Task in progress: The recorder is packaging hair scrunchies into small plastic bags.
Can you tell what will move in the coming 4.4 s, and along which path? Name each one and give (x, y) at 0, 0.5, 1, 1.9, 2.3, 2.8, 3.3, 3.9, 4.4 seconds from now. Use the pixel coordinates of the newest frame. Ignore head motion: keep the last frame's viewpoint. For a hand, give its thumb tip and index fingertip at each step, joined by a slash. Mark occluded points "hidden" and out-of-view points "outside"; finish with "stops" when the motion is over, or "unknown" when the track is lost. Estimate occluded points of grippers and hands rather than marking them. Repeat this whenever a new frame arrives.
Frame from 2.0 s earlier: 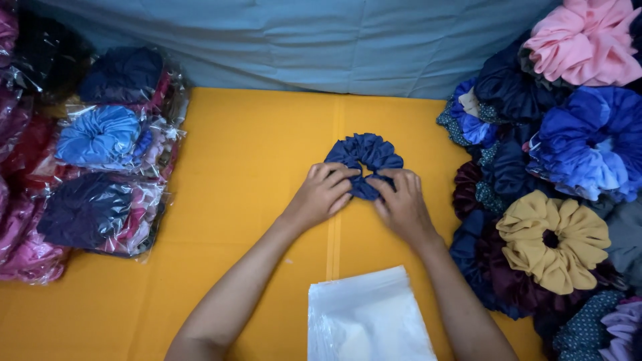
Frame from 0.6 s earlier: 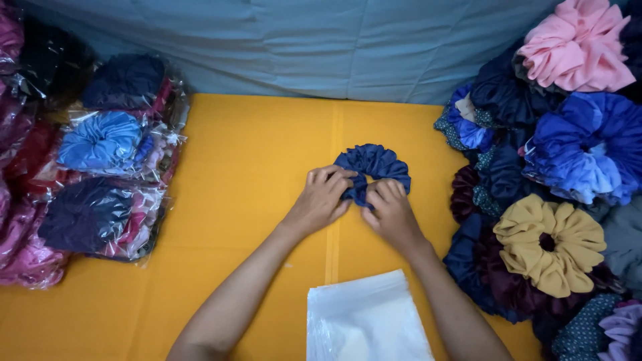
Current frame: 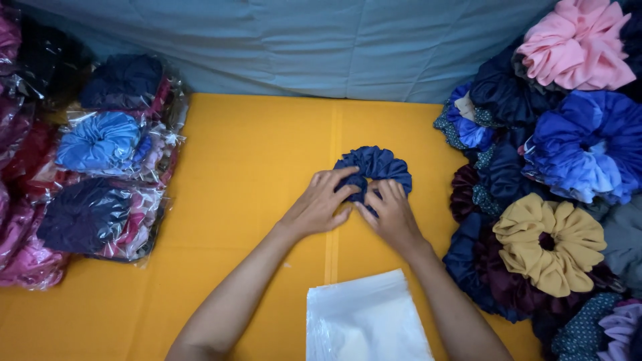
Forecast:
navy blue scrunchie: (372, 178) (373, 180) (373, 183) (374, 181) (376, 181) (376, 185) (374, 190) stops
left hand: (350, 209)/(356, 192) (339, 199)/(353, 177) (339, 200)/(350, 199) (338, 195)/(345, 194) (340, 195)/(339, 199) (340, 212)/(348, 188) (358, 197)/(359, 188) (355, 201)/(351, 198) (353, 215)/(356, 186)
right hand: (358, 204)/(369, 205) (358, 210)/(357, 191) (359, 212)/(359, 194) (370, 210)/(369, 197) (373, 209)/(373, 203) (355, 215)/(362, 208) (390, 191)/(377, 185) (359, 214)/(365, 188) (374, 203)/(366, 176)

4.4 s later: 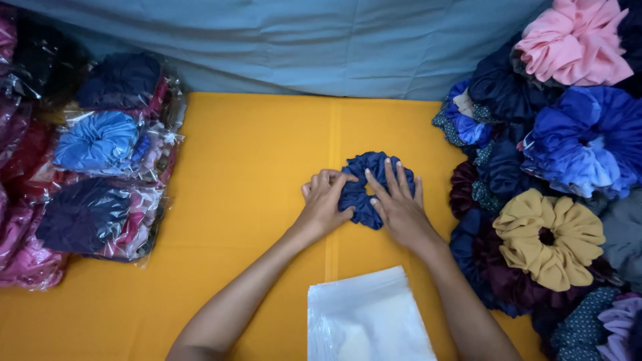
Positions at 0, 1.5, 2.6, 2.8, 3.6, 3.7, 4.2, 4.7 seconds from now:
navy blue scrunchie: (376, 189) (374, 188) (374, 188) (374, 188) (377, 187) (384, 186) (421, 165) (387, 197)
small clear plastic bag: hidden (365, 319) (364, 319) (364, 317) (349, 240) (347, 238) (351, 184) (347, 175)
left hand: (352, 212)/(356, 183) (340, 299)/(346, 278) (342, 278)/(348, 277) (336, 271)/(348, 274) (334, 204)/(337, 186) (327, 191)/(329, 175) (327, 156)/(332, 154) (353, 208)/(353, 197)
right hand: (374, 200)/(365, 173) (396, 290)/(392, 261) (411, 321)/(403, 273) (412, 267)/(394, 230) (370, 187)/(348, 180) (380, 184)/(359, 173) (430, 166)/(432, 134) (390, 191)/(376, 170)

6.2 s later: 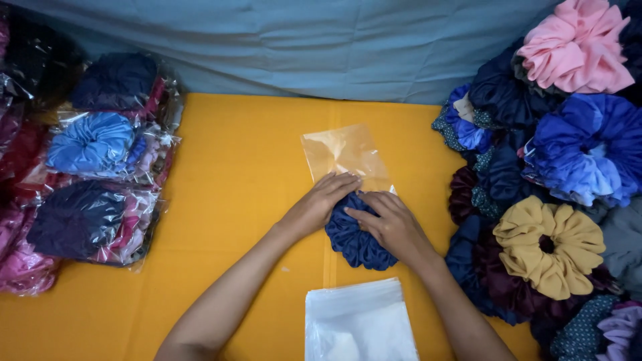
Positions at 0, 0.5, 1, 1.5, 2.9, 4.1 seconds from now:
navy blue scrunchie: (361, 231) (362, 219) (361, 214) (360, 208) (361, 186) (357, 169)
small clear plastic bag: (348, 170) (347, 165) (343, 163) (344, 161) (356, 153) (358, 159)
left hand: (338, 197)/(360, 183) (350, 204)/(365, 187) (347, 197)/(364, 182) (346, 196)/(366, 182) (334, 182)/(322, 169) (335, 178)/(325, 159)
right hand: (359, 220)/(348, 212) (360, 202)/(356, 192) (358, 195)/(359, 186) (363, 195)/(380, 176) (382, 183)/(391, 153) (375, 176)/(381, 172)

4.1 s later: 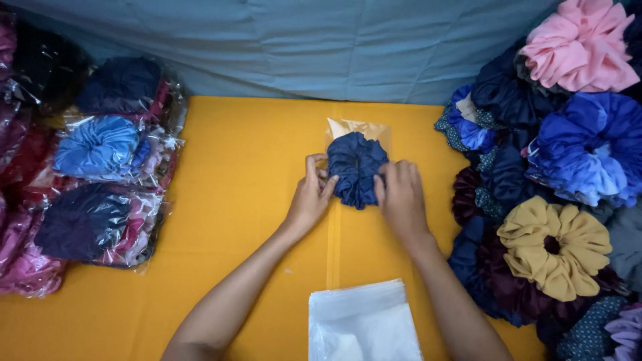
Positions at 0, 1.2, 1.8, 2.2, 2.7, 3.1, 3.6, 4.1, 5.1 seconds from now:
small clear plastic bag: (358, 160) (358, 163) (357, 169) (359, 176) (360, 178) (359, 178) (359, 177) (359, 177) (364, 179)
left hand: (335, 180)/(325, 161) (331, 184)/(332, 158) (336, 202)/(334, 174) (362, 227)/(357, 209) (347, 252)/(352, 224) (347, 253)/(351, 226) (346, 253)/(351, 226) (347, 252)/(350, 225) (366, 138)/(376, 148)
right hand: (376, 178)/(382, 173) (345, 173)/(346, 142) (347, 180)/(344, 150) (341, 203)/(332, 168) (339, 194)/(334, 165) (340, 183)/(334, 153) (340, 177)/(334, 149) (342, 181)/(337, 150) (345, 185)/(340, 162)

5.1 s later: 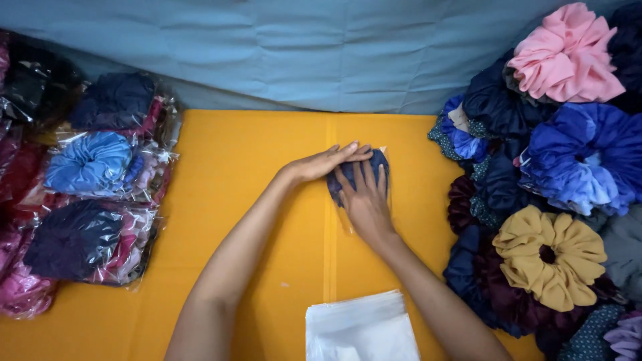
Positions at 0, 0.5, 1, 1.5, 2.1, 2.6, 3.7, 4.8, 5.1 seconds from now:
left hand: (360, 144)/(370, 154) (364, 178)/(376, 161) (362, 184)/(374, 165) (364, 189)/(377, 167) (370, 196)/(383, 173) (364, 193)/(380, 176) (363, 198)/(382, 185) (363, 207)/(380, 188) (363, 211)/(364, 195)
right hand: (342, 192)/(336, 169) (336, 210)/(334, 196) (338, 211)/(336, 195) (340, 221)/(343, 212) (338, 219)/(337, 199) (340, 232)/(339, 204) (398, 203)/(398, 188) (386, 204)/(387, 203) (385, 204)/(385, 200)

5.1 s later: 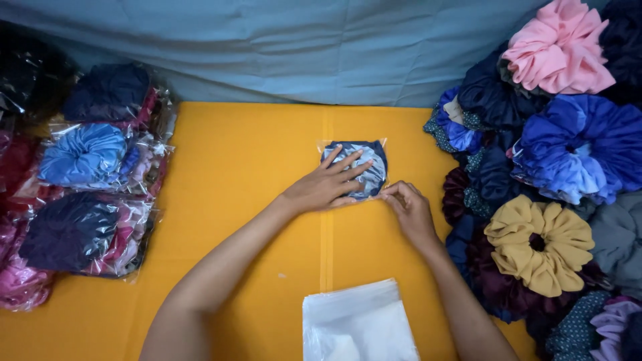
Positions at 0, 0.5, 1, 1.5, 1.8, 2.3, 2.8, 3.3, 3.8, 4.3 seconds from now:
navy blue scrunchie: (354, 169) (357, 168) (357, 169) (359, 168) (358, 168) (354, 167) (353, 177) (347, 193) stops
small clear plastic bag: (354, 171) (357, 170) (357, 170) (359, 169) (358, 169) (354, 168) (353, 176) (347, 193) stops
left hand: (359, 204)/(361, 188) (322, 199)/(336, 198) (335, 187)/(333, 190) (330, 184)/(327, 178) (331, 184)/(333, 180) (324, 195)/(329, 178) (330, 169)/(320, 166) (329, 174)/(314, 163) (346, 182)/(341, 161) (344, 187)/(336, 161)
right hand: (381, 197)/(381, 193) (386, 193)/(386, 191) (393, 187)/(399, 179) (391, 187)/(381, 181) (385, 206)/(382, 181) (386, 198)/(378, 181) (390, 160)/(385, 162) (377, 172)/(375, 159) stops

